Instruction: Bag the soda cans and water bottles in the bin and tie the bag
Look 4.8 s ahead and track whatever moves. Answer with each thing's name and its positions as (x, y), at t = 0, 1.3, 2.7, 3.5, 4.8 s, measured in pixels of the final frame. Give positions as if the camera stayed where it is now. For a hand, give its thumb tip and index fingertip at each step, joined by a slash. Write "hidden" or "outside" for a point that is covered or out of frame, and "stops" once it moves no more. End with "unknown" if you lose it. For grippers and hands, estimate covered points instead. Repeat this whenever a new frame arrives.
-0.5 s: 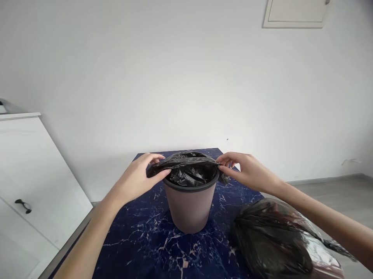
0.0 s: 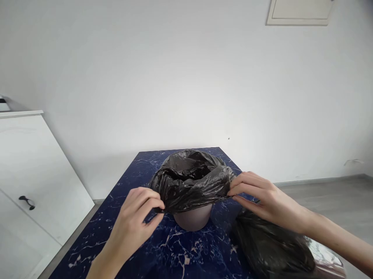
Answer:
small mauve waste bin: (192, 208) (192, 208) (199, 197) (235, 177) (236, 176)
black bin liner: (191, 181) (198, 186) (201, 172) (239, 159) (241, 158)
left hand: (161, 205)/(164, 208) (199, 172)/(205, 171) (138, 194)/(143, 195) (151, 213)/(153, 214) (174, 204)/(170, 210)

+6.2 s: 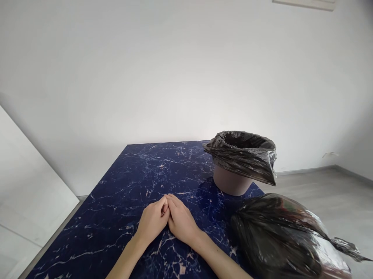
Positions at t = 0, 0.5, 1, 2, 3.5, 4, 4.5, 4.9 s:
black bag of cans and bottles: (282, 238) (282, 238) (282, 238) (282, 238) hidden hidden hidden (214, 203)
left hand: (166, 206)/(162, 214) (167, 206)/(162, 213) (166, 206)/(163, 214) (167, 206)/(163, 214) (169, 213)/(168, 220) (169, 213)/(168, 221) (166, 207)/(163, 215) (169, 210)/(166, 218)

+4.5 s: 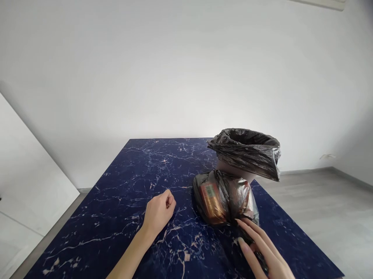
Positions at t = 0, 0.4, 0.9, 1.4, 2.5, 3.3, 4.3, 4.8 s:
black bag of cans and bottles: hidden (216, 197) (208, 194) (187, 181) (187, 178) (184, 178) (182, 184) (183, 193)
left hand: (170, 198)/(168, 206) (173, 201)/(171, 209) (177, 204)/(174, 213) (175, 197)/(175, 192) (175, 192)/(178, 193) (162, 185)/(158, 180) (172, 186)/(173, 191) (177, 190)/(173, 201)

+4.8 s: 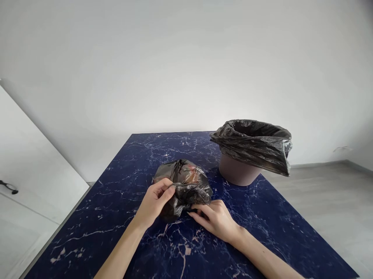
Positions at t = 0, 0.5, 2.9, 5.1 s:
black bag of cans and bottles: (183, 188) (176, 192) (169, 213) (165, 215)
left hand: (175, 185)/(171, 197) (149, 166)/(150, 174) (167, 257)/(179, 227) (143, 216)/(153, 206)
right hand: (192, 215)/(191, 210) (202, 225)/(209, 227) (207, 188)/(205, 195) (211, 184)/(210, 177)

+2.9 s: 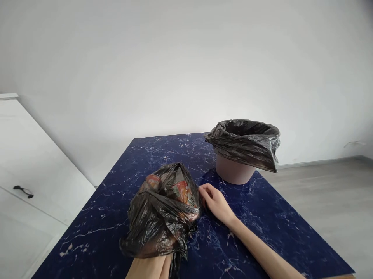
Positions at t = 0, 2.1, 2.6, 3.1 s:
black bag of cans and bottles: (165, 211) (161, 213) (156, 208) (156, 208)
left hand: (163, 252)/(174, 224) (140, 213)/(151, 205) unknown
right hand: (200, 187)/(200, 194) (205, 184)/(206, 177) (207, 183)/(209, 180) (207, 184)/(211, 180)

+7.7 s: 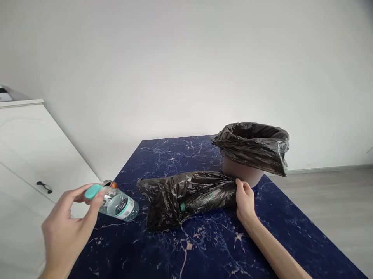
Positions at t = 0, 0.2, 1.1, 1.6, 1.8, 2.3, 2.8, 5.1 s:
black bag of cans and bottles: (185, 197) (186, 197) (184, 197) (188, 196) (187, 195) (186, 198) (187, 195) (184, 215)
clear water bottle with teal cap: (115, 204) (122, 196) (124, 189) stops
left hand: (100, 192)/(92, 187) (114, 179)/(108, 176) (134, 201)/(137, 198) (166, 209)/(159, 207) (160, 207)/(158, 209) (136, 231)/(147, 220) (161, 211)/(165, 189) unknown

